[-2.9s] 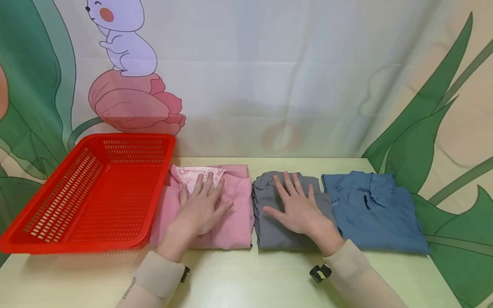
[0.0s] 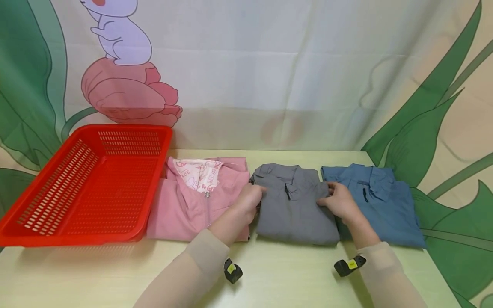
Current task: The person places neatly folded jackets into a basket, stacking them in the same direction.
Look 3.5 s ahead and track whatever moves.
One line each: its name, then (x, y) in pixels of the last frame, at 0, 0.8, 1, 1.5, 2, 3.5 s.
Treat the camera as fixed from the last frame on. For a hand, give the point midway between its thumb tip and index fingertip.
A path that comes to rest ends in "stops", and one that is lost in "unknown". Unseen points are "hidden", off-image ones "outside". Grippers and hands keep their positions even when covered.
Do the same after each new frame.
folded gray jacket: (294, 204) (300, 208) (298, 206) (285, 196) (258, 191) (155, 169)
left hand: (256, 184) (263, 190) (261, 188) (248, 176) (222, 173) (130, 144)
right hand: (308, 187) (309, 186) (308, 185) (299, 178) (277, 167) (197, 146)

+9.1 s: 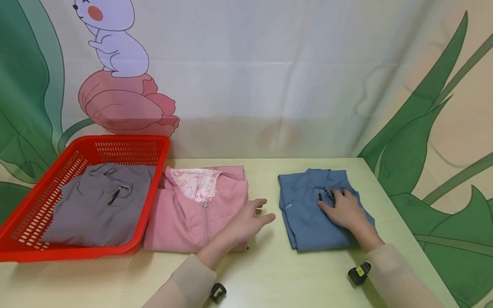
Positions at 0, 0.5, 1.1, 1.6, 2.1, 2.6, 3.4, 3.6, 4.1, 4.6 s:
folded blue jacket: (324, 210) (309, 210) (309, 211) (309, 211) (309, 211) (309, 215) (301, 215) (294, 211) (270, 205) (243, 198)
left hand: (263, 200) (257, 194) (254, 188) (257, 188) (263, 189) (262, 191) (256, 188) (250, 184) (226, 178) (203, 171)
right hand: (312, 191) (301, 192) (332, 186) (329, 192) (324, 190) (321, 193) (314, 191) (308, 188) (292, 180) (273, 170)

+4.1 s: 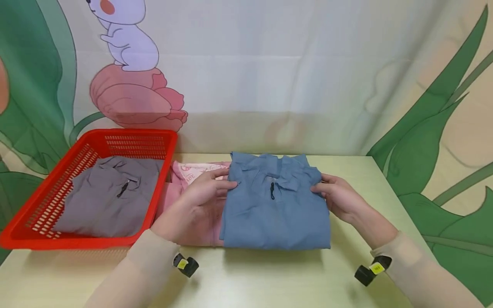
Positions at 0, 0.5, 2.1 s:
folded blue jacket: (276, 202) (250, 194) (157, 179)
left hand: (232, 174) (210, 166) (129, 153)
right hand: (298, 178) (280, 167) (201, 152)

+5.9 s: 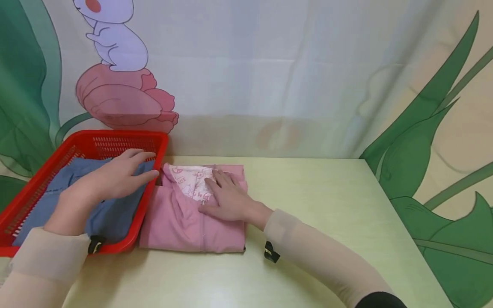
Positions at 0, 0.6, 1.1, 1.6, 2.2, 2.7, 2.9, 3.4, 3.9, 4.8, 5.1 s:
folded pink jacket: (196, 209) (201, 208) (220, 211) (234, 212) (240, 213) stops
left hand: (160, 166) (189, 181) (206, 194) (208, 189) (205, 183) (200, 185) (201, 187) (203, 191) stops
right hand: (203, 187) (209, 192) (223, 195) (236, 196) (248, 193) (274, 187) (273, 192) (271, 197) stops

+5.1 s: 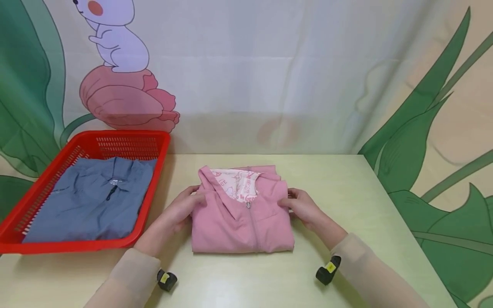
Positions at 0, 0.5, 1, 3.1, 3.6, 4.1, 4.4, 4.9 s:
folded pink jacket: (243, 210) (241, 206) (228, 193) (81, 192) (86, 194) (87, 195) (93, 195) (93, 195)
left hand: (204, 189) (203, 183) (189, 170) unknown
right hand: (270, 192) (269, 185) (262, 172) (140, 178) (146, 178) (140, 176) (124, 184) (125, 188)

